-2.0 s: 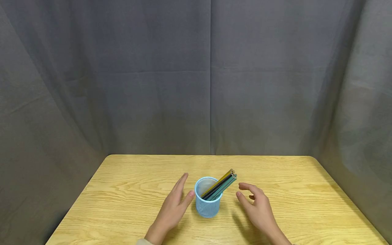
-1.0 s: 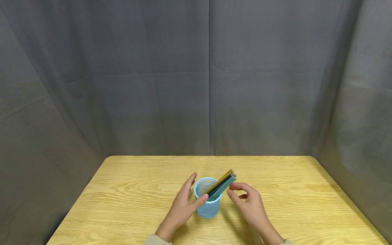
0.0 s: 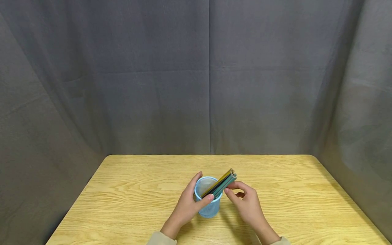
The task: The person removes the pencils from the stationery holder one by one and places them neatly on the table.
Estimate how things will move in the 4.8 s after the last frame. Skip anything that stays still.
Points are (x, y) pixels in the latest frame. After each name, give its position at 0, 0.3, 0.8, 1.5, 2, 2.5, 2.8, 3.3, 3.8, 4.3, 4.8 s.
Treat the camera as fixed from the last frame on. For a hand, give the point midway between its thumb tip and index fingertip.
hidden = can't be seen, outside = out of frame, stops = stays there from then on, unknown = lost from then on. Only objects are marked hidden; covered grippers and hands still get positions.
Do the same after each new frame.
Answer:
green pencil: hidden hidden (221, 190) (224, 187) (229, 184) (233, 181) (235, 179) (239, 176) (243, 174) (246, 181) (245, 190)
right hand: (224, 185) (223, 185) (224, 184) (229, 181) (233, 177) (237, 174) (239, 172) (241, 170) (245, 168) (246, 169) (244, 174)

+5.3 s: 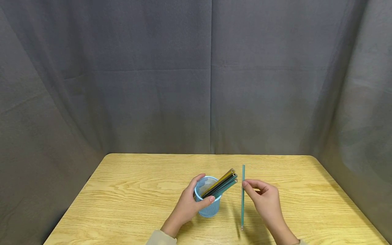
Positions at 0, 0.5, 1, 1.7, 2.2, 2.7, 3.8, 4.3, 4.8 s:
green pencil: (243, 197) (242, 202) (240, 206) (239, 210) (238, 213) (238, 215) (238, 217) (232, 217) (232, 217)
right hand: (240, 178) (238, 182) (237, 184) (235, 188) (235, 190) (234, 194) stops

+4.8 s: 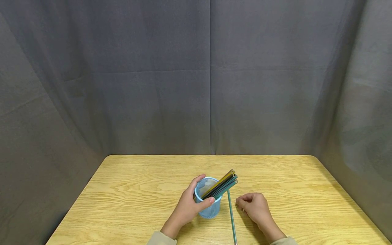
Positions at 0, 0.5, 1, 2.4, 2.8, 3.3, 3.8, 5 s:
right hand: (235, 197) (235, 193) (235, 190) (231, 188) (227, 188) (225, 189) (224, 189) (226, 185)

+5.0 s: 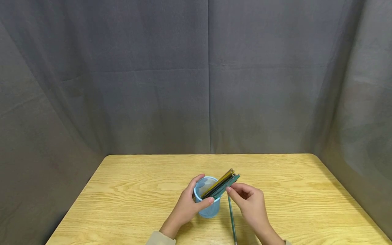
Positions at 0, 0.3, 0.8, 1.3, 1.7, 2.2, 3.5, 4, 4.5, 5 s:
green pencil: (223, 189) (226, 187) (230, 184) (234, 182) (239, 180) (242, 186) (243, 197) (240, 203) (239, 208) (238, 212)
right hand: (226, 184) (229, 183) (232, 180) (236, 179) (241, 177) (244, 175) (240, 180) (238, 184) (237, 187) (235, 191)

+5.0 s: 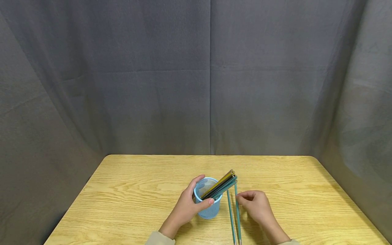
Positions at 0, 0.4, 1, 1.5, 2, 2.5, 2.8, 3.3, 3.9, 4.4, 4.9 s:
right hand: (235, 192) (233, 195) (233, 199) (232, 201) (232, 201) (232, 201) (233, 201) (232, 199) (232, 192) (231, 188) (231, 186)

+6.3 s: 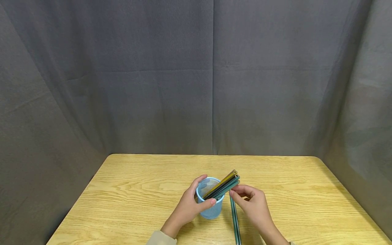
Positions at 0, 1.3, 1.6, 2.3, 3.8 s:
green pencil: (223, 192) (222, 194) (222, 194) (223, 193) (232, 187)

